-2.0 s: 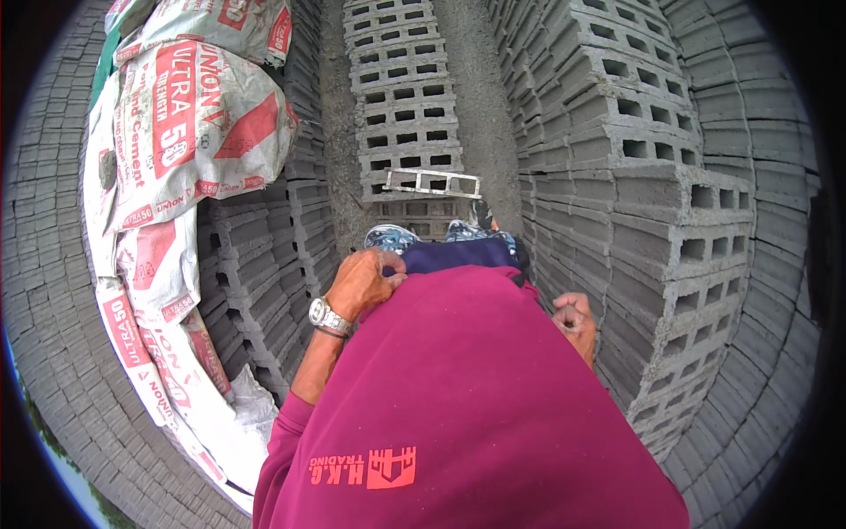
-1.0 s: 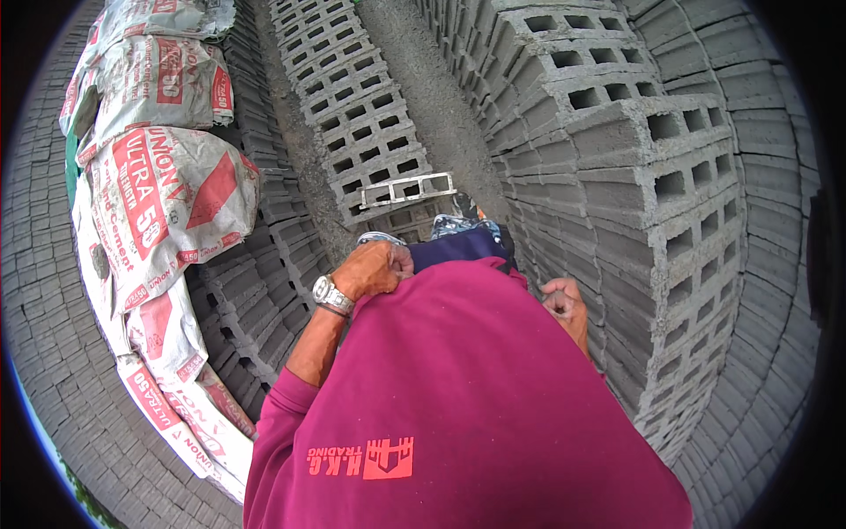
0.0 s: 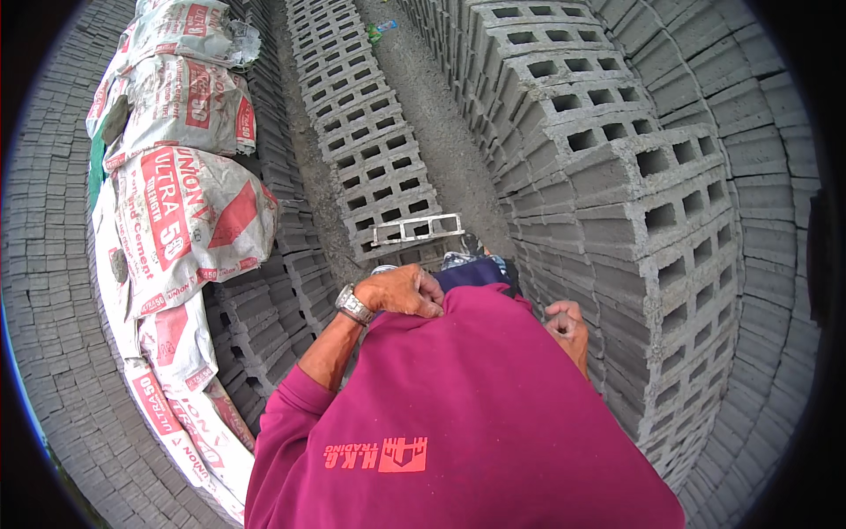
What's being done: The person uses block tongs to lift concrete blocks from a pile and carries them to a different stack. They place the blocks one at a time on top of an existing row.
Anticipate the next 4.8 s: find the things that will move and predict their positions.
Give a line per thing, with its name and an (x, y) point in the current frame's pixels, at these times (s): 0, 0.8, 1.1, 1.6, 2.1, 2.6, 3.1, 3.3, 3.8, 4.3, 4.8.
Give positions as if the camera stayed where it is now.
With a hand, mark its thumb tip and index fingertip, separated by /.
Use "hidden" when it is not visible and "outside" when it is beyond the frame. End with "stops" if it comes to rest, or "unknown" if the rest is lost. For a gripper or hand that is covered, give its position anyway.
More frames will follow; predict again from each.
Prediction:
white metal ladder-shaped frame tool: (416, 229) (416, 229) (416, 229) (419, 230) (416, 191) (405, 177) (463, 173) (475, 181) (470, 186) (464, 192) (459, 196)
left hand: (437, 315)/(436, 308) (427, 295)/(429, 294) (395, 263)/(393, 270) (418, 257)/(417, 260) (446, 233)/(433, 232) (452, 236)/(443, 240) (449, 233)/(440, 239) (442, 239)/(432, 247) (435, 247)/(423, 256) stops
right hand: (548, 331)/(549, 333) (539, 340)/(542, 339) (499, 274)/(505, 272) (453, 239)/(447, 228) (431, 212)/(441, 217) (406, 180)/(413, 194) (462, 193)/(461, 207) (467, 200)/(466, 210) (459, 201)/(455, 213) (455, 208)/(452, 220) (454, 207)/(453, 221)

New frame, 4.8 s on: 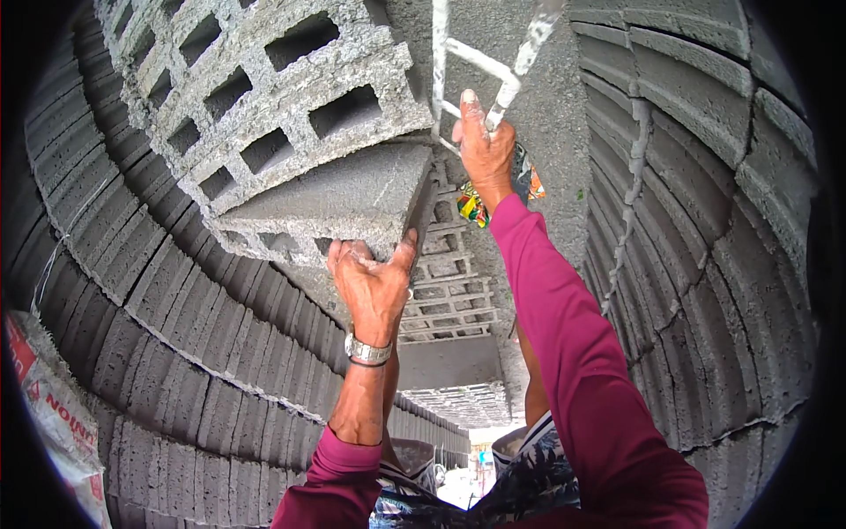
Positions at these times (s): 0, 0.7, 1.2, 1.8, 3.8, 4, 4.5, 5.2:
white metal ladder-shaped frame tool: (481, 61) outside outside outside hidden hidden hidden hidden
gray three-hole concrete block: (284, 243) (279, 224) stops
gray three-hole concrete block: (266, 151) (255, 162) (229, 200) (228, 198) (252, 165) stops
gray three-hole concrete block: (227, 94) (227, 94) (227, 94) (227, 94) (212, 112) (220, 116) (234, 104) (229, 110)
left hand: (409, 238)/(379, 269) (408, 93)/(374, 113) (356, 162)/(321, 206) (365, 163)/(323, 206) (374, 58)/(343, 88) (386, 61)/(356, 84) (400, 32)/(380, 49) (399, 46)/(370, 65)
right hand: (464, 97)/(458, 135) (539, 66)/(523, 111) outside/(493, 5) outside/(454, 21) outside outside unknown

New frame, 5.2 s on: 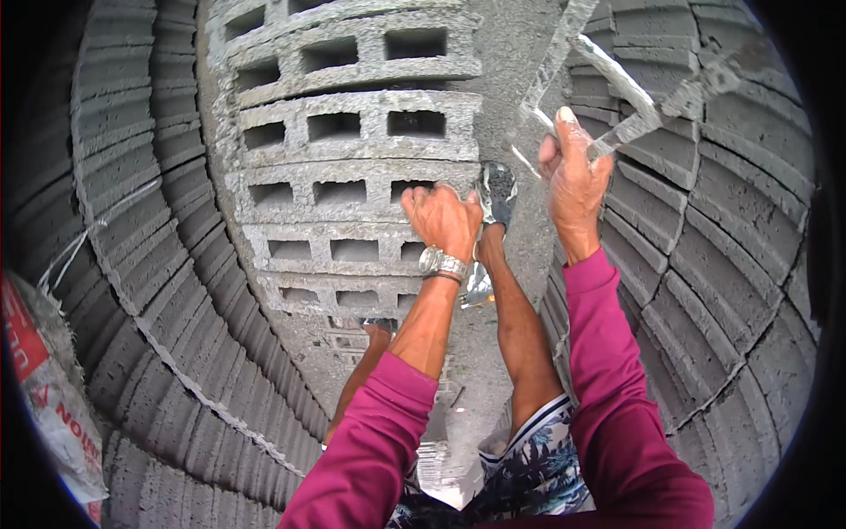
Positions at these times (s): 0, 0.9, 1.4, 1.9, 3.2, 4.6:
white metal ladder-shaped frame tool: (619, 77) (567, 111) (506, 88) (593, 86) (556, 45) (507, 1)
gray three-hole concrete block: (338, 193) (312, 207) (320, 207) (338, 203) (362, 198) (362, 198)
gray three-hole concrete block: (333, 127) (333, 127) (333, 127) (333, 127) (296, 143) (330, 130)
gray three-hole concrete block: (329, 54) (329, 54) (329, 54) (329, 54) (329, 54) (295, 70)
left hand: (471, 195)/(446, 200) (438, 223)/(401, 251) (448, 229)/(414, 254) (474, 210)/(442, 211) (440, 147)/(402, 171) (438, 78)/(402, 96)
right hand: (559, 115)/(540, 147) (552, 125)/(537, 149) (497, 130)/(486, 149) (561, 122)/(549, 142) (543, 51)/(529, 70) (507, 16)/(492, 38)

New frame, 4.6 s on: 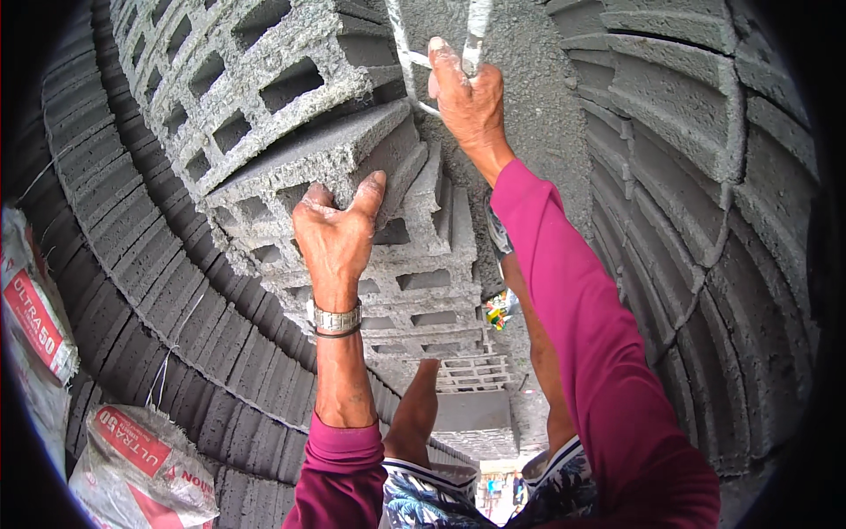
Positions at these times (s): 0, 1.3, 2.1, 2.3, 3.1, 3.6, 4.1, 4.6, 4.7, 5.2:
white metal ladder-shaped frame tool: (436, 20) outside outside outside (319, 216) (346, 274) (280, 192) (215, 125) stops
gray three-hole concrete block: (389, 349) (389, 349) (389, 349) (389, 349) (389, 349) (389, 349) (389, 349) (401, 338) (404, 333) (406, 360)
gray three-hole concrete block: (254, 209) (282, 191) stops
gray three-hole concrete block: (231, 131) (215, 158) (236, 143) (241, 133) stops
left hand: (379, 178)/(346, 222) (318, 102)/(288, 142) (369, 77)/(337, 94) (354, 157)/(309, 126) (334, 370)/(323, 361) (332, 380)/(326, 372) (333, 380)/(328, 371) (350, 334)/(330, 321) (352, 330)/(334, 321) (349, 369)/(340, 373)
right hand: (440, 47)/(438, 77) outside (497, 47)/(502, 70) (496, 91)/(526, 110) (318, 257)/(340, 270) (349, 314)/(370, 322) (314, 295)/(350, 293) (414, 352)/(443, 338) (413, 341)/(444, 331) (429, 352)/(453, 349)

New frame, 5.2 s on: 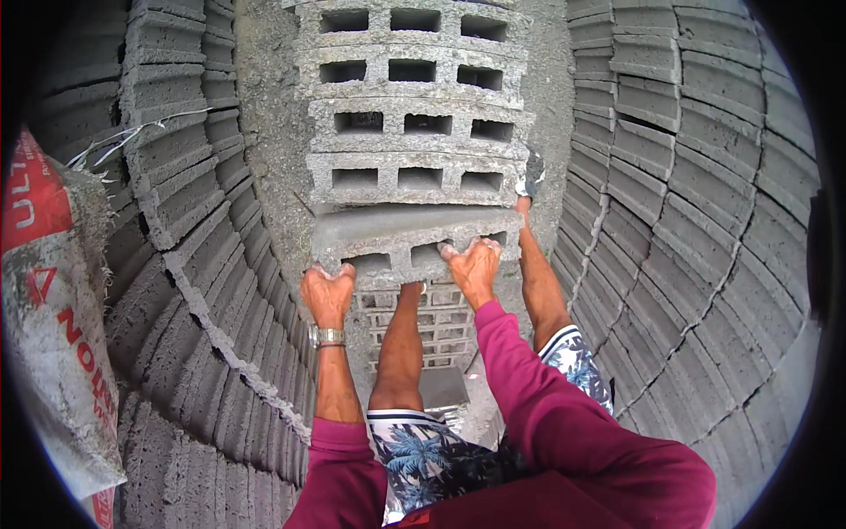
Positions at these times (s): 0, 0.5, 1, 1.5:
gray three-hole concrete block: (423, 254) (547, 405) hidden hidden
left hand: (347, 267)/(328, 279) (386, 475)/(362, 462) unknown
right hand: (445, 249)/(468, 250) (589, 404)/(625, 362) unknown

